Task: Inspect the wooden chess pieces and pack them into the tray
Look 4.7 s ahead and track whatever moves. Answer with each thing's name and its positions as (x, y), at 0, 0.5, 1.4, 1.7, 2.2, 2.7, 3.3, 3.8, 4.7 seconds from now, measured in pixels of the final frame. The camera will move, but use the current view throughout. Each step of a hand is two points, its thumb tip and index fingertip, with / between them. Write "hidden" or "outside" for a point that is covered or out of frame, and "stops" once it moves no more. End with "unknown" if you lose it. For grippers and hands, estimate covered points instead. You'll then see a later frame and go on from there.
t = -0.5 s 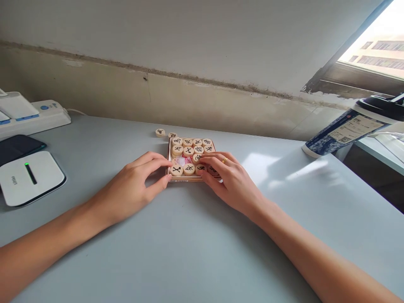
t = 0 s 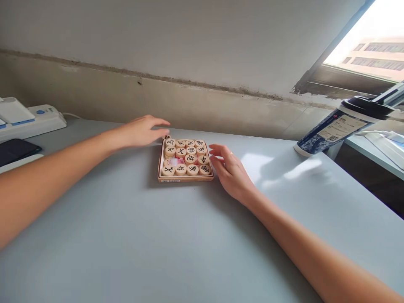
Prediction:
round wooden chess piece with black horse character: hidden hidden (136, 159) (141, 157) (177, 199) (174, 197) (177, 198) (181, 195) (181, 197)
round wooden chess piece with black cannon character: (167, 137) (158, 142) (143, 151) stops
left hand: (167, 130)/(169, 126) (175, 134)/(171, 146) (145, 159)/(147, 151) (147, 157)/(147, 153) (174, 205)/(189, 193) (173, 203)/(185, 189) (176, 204)/(188, 193) (173, 199)/(176, 200) (177, 199)/(185, 194)
right hand: (214, 156)/(206, 151) (209, 156)/(205, 149) (211, 158)/(204, 159) (213, 157)/(211, 158) (190, 189)/(207, 205) (193, 191)/(202, 213) (183, 204)/(184, 213) (187, 200)/(181, 199) (179, 198)/(180, 203)

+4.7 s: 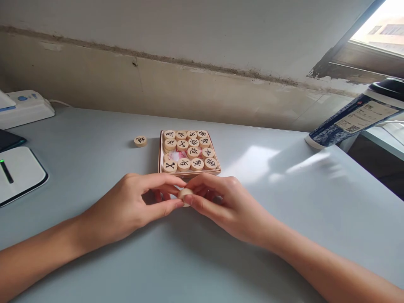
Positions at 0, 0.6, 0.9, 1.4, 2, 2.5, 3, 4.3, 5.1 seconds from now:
round wooden chess piece with black horse character: (185, 196) (182, 201) (184, 197) (182, 188) (178, 184) (174, 183) (185, 180) (180, 182) (167, 151)
left hand: (179, 198)/(188, 192) (170, 200)/(176, 207) (172, 200)/(182, 206) (184, 193)/(180, 180) (179, 189)/(177, 191) (179, 186)/(177, 187) (182, 183)/(168, 201) (186, 191)/(188, 182) (168, 159)/(175, 155)
right hand: (182, 197)/(183, 202) (179, 205)/(183, 208) (184, 200)/(184, 200) (192, 197)/(190, 191) (192, 175)/(191, 153) (196, 174)/(190, 164) (190, 189)/(181, 187) (193, 188)/(181, 187) (209, 157)/(202, 153)

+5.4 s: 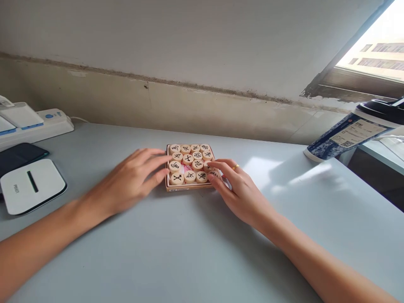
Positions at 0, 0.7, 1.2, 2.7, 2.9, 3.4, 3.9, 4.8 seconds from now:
round wooden chess piece with black cannon character: (153, 161) (167, 182) (184, 205) (186, 205) (187, 205) (191, 200) (189, 199) (185, 192)
left hand: (164, 168)/(170, 157) (167, 185)/(172, 169) (180, 209)/(182, 209) (187, 202)/(173, 214) (189, 205)/(175, 215) (182, 196)/(168, 221) (188, 206)/(178, 219) (184, 197)/(187, 195)
right hand: (210, 173)/(203, 167) (208, 178)/(204, 174) (190, 211)/(194, 219) (192, 210)/(185, 205) (192, 212)/(189, 210) (201, 205)/(190, 199) (196, 204)/(198, 207) (197, 208)/(191, 193)

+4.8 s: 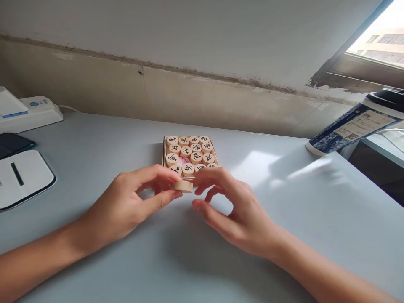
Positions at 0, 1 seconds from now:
round wooden chess piece with black cannon character: (183, 186) (182, 195)
left hand: (182, 191)/(186, 189) (181, 201)/(192, 189)

